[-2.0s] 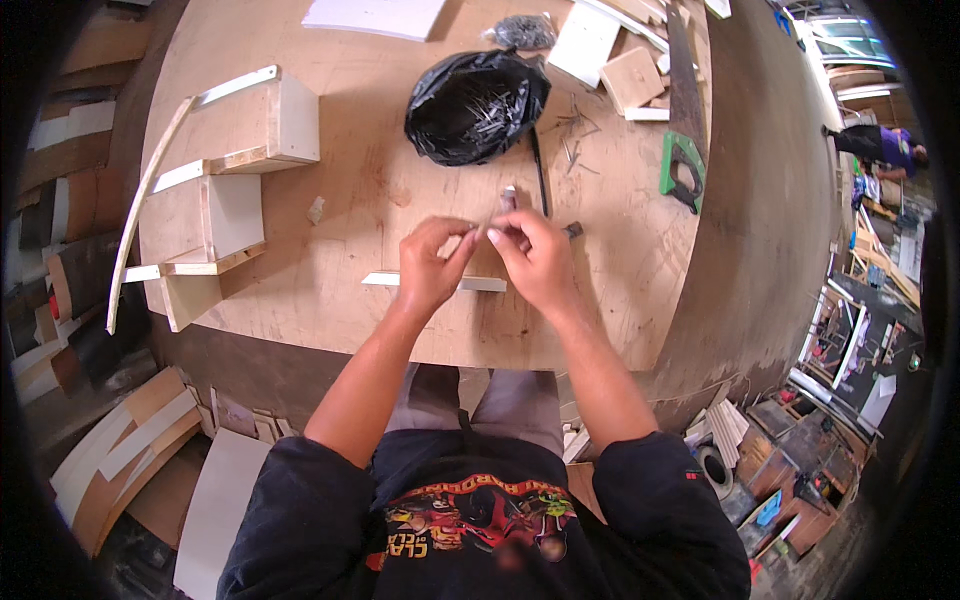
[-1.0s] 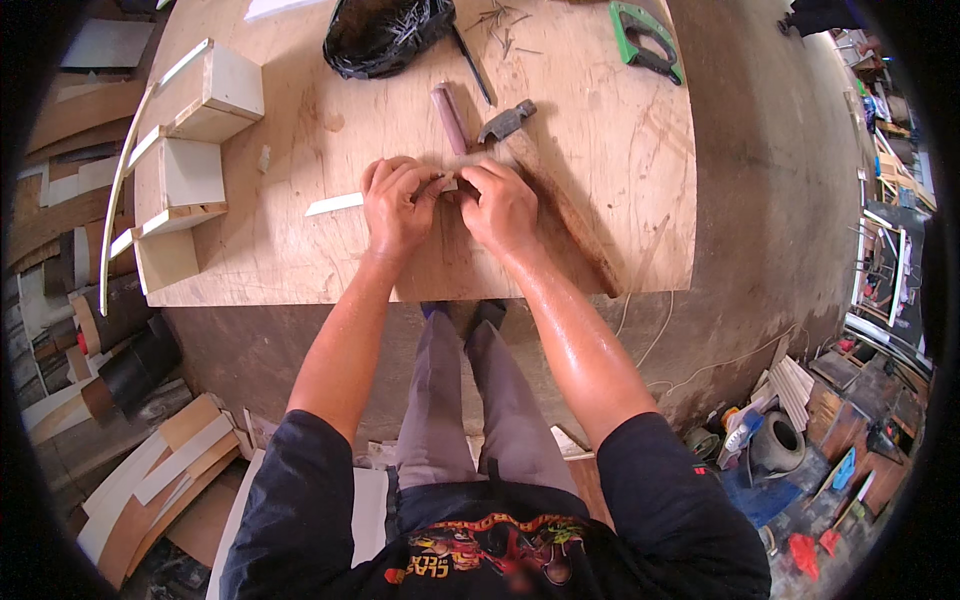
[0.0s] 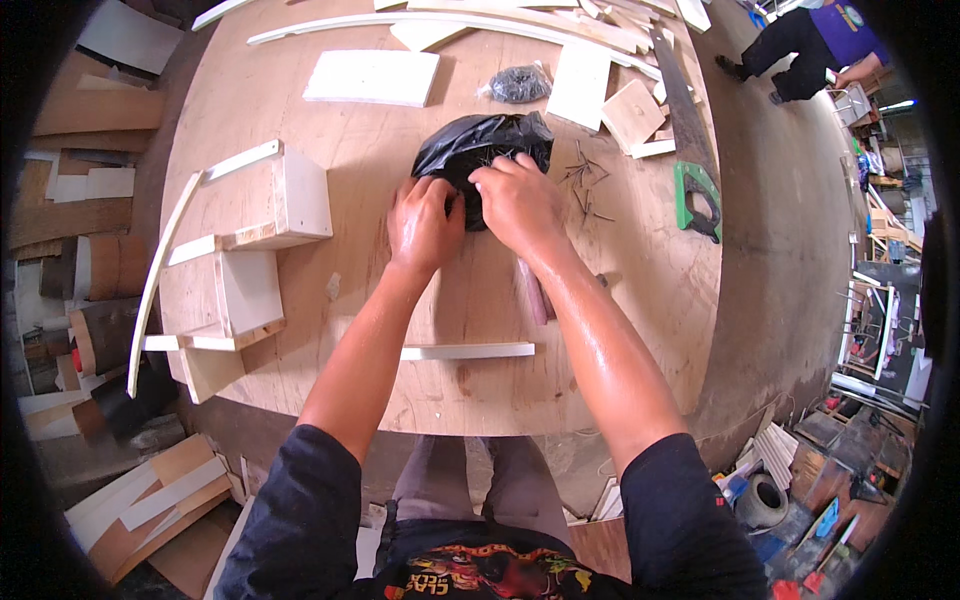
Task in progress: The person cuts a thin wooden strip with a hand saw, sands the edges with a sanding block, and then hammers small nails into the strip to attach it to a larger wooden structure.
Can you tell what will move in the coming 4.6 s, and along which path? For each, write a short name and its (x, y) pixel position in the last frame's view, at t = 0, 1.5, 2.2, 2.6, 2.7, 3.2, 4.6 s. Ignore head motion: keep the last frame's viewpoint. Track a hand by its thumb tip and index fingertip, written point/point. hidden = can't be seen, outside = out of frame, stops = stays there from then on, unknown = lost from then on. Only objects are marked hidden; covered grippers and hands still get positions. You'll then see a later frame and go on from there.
small metal nail: hidden hidden hidden hidden hidden (460, 171) (486, 197)
left hand: (456, 198)/(450, 198) (456, 192)/(448, 194) (442, 177)/(449, 172) (444, 179)/(445, 176) (441, 179)/(441, 175) (456, 179)/(450, 187) (476, 205)/(474, 196)
right hand: (487, 187)/(481, 184) (495, 174)/(488, 173) (487, 175)/(488, 177) (487, 174)/(487, 177) (487, 176)/(487, 178) (483, 175)/(484, 177) (496, 202)/(486, 206)

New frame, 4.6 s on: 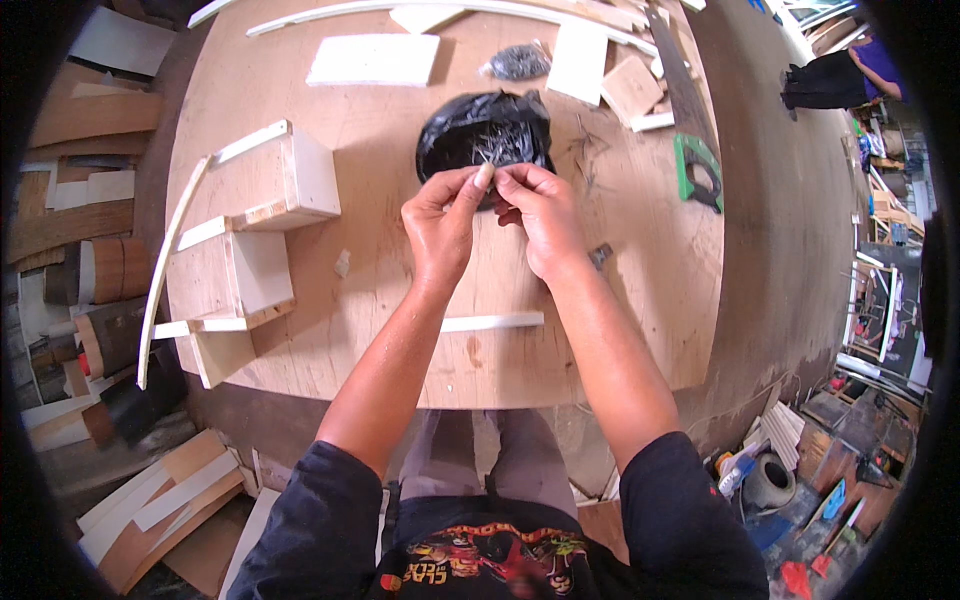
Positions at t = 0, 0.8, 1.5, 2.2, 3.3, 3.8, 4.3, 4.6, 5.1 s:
small metal nail: (492, 169) (523, 301) stops
left hand: (482, 176)/(480, 169) (520, 304)/(515, 299) stops
right hand: (501, 174)/(492, 178) (542, 314)/(539, 292) stops

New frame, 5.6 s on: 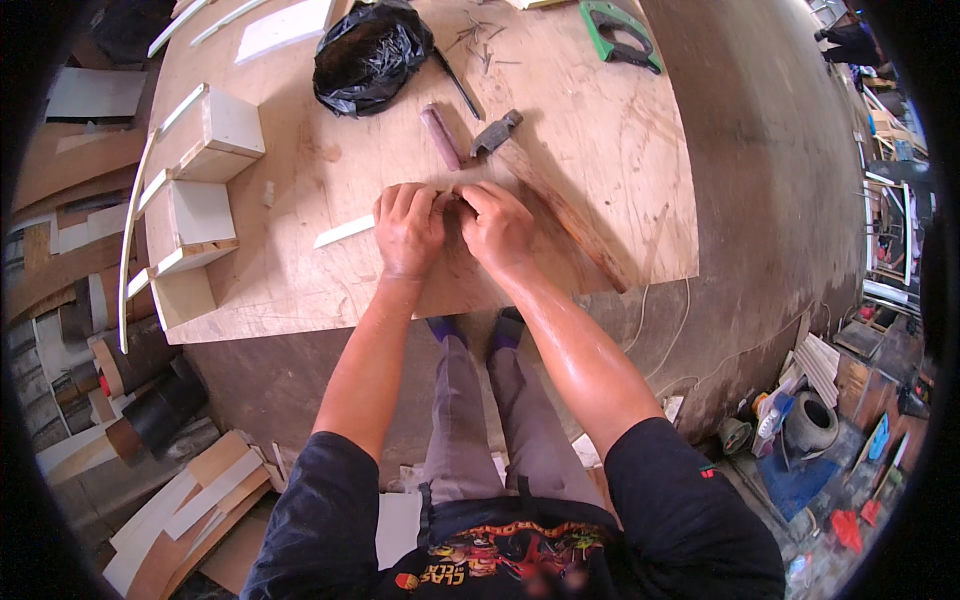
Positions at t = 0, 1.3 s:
hammer with wooden handle: (549, 193) (492, 231)
right hand: (467, 205)/(461, 190) (515, 269)/(514, 222)

